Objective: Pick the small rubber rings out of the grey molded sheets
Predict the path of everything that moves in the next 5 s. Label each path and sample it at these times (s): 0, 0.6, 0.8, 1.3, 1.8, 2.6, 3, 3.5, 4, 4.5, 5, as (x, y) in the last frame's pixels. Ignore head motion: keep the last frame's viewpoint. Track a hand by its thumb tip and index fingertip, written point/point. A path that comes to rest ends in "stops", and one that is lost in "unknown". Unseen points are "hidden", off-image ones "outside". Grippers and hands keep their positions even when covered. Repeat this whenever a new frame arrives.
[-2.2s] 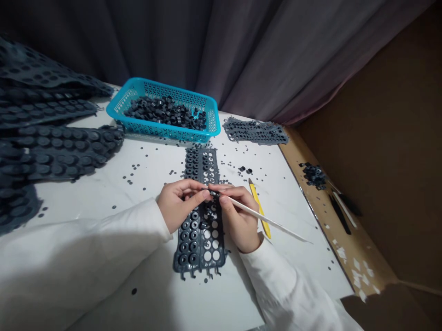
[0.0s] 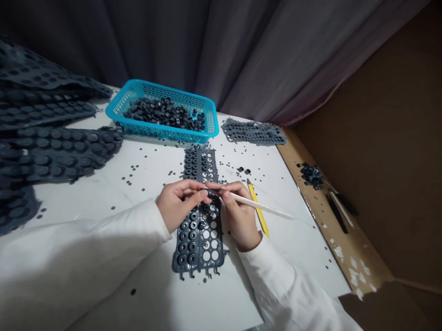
long white pointed tool: (256, 205) (259, 209) (263, 216) (262, 213) (259, 204) (265, 217) (265, 229) (262, 207) (261, 205) (263, 208) (268, 222)
right hand: (224, 192)/(223, 192) (221, 194)/(222, 194) (221, 195)/(221, 195) (224, 193)/(223, 192) (224, 192)/(223, 192) (221, 196)/(220, 196) (217, 200)/(214, 196) (226, 192)/(225, 192) (223, 191)/(222, 192) (220, 193)/(220, 193) (217, 198)/(216, 196)

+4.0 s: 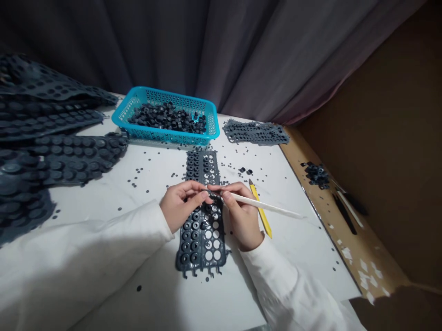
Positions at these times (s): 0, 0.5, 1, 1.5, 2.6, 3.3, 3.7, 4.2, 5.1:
long white pointed tool: (261, 205) (262, 208) (267, 222) (267, 230) (267, 223) (264, 208) (267, 217) (268, 227) (262, 209)
right hand: (223, 191)/(223, 193) (220, 194)/(221, 193) (218, 199)/(216, 197) (218, 200)/(213, 196) (218, 199)/(216, 196) (223, 195)/(223, 194) (219, 198)/(218, 197) (218, 202)/(215, 198) (220, 194)/(220, 193)

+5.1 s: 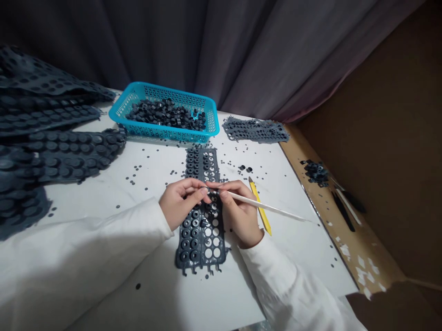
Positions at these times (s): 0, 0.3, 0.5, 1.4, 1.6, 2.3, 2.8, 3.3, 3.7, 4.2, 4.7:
small dark rubber ring: (212, 192) (212, 192) (212, 192) (212, 192) (212, 192) (212, 192) (211, 191) (208, 186) stops
left hand: (208, 189)/(207, 190) (207, 189)/(207, 191) (207, 189)/(207, 190) (208, 189)/(208, 191) (209, 189)/(208, 191) (209, 190)/(208, 191) (208, 190)/(206, 190) (209, 191)/(204, 184) (210, 191)/(205, 183) (207, 190)/(201, 181) (206, 192)/(200, 183)

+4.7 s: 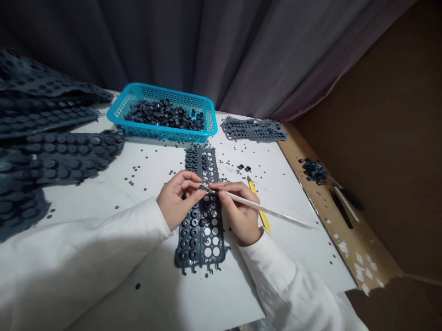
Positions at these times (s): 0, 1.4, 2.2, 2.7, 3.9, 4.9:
long white pointed tool: (263, 209) (260, 209) (260, 211) (256, 210) (255, 213) (252, 200)
left hand: (205, 191)/(198, 183) (204, 190)/(197, 190) (203, 191)/(197, 195) (202, 191)/(196, 195) (201, 193)/(196, 197) (206, 190)/(202, 190)
right hand: (220, 193)/(219, 191) (218, 195)/(217, 193) (217, 194)/(216, 192) (213, 196)/(212, 194) (212, 196)/(210, 193) (220, 189)/(219, 189)

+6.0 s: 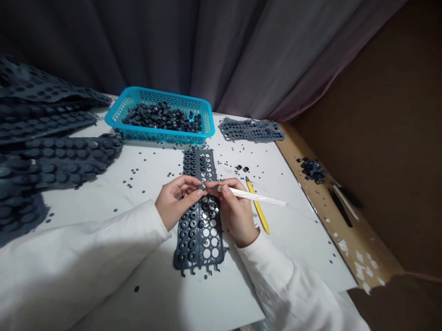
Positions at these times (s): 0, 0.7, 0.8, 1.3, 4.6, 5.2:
long white pointed tool: (251, 197) (250, 200) (251, 201) (254, 207) hidden (255, 197)
right hand: (223, 185)/(220, 186) (213, 190)/(214, 189) stops

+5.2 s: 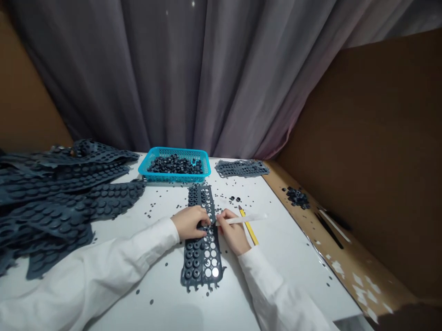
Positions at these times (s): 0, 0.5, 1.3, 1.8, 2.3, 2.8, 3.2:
long white pointed tool: (243, 219) (236, 223) (230, 196) (229, 198) stops
left hand: (205, 235)/(209, 229) (206, 231)/(208, 232) (203, 202)/(206, 199) (203, 202)/(204, 203) (205, 199)/(203, 201) (202, 195)/(201, 196) (203, 196)/(202, 197)
right hand: (218, 212)/(221, 223) (214, 221)/(217, 231) (215, 191)/(215, 199) stops

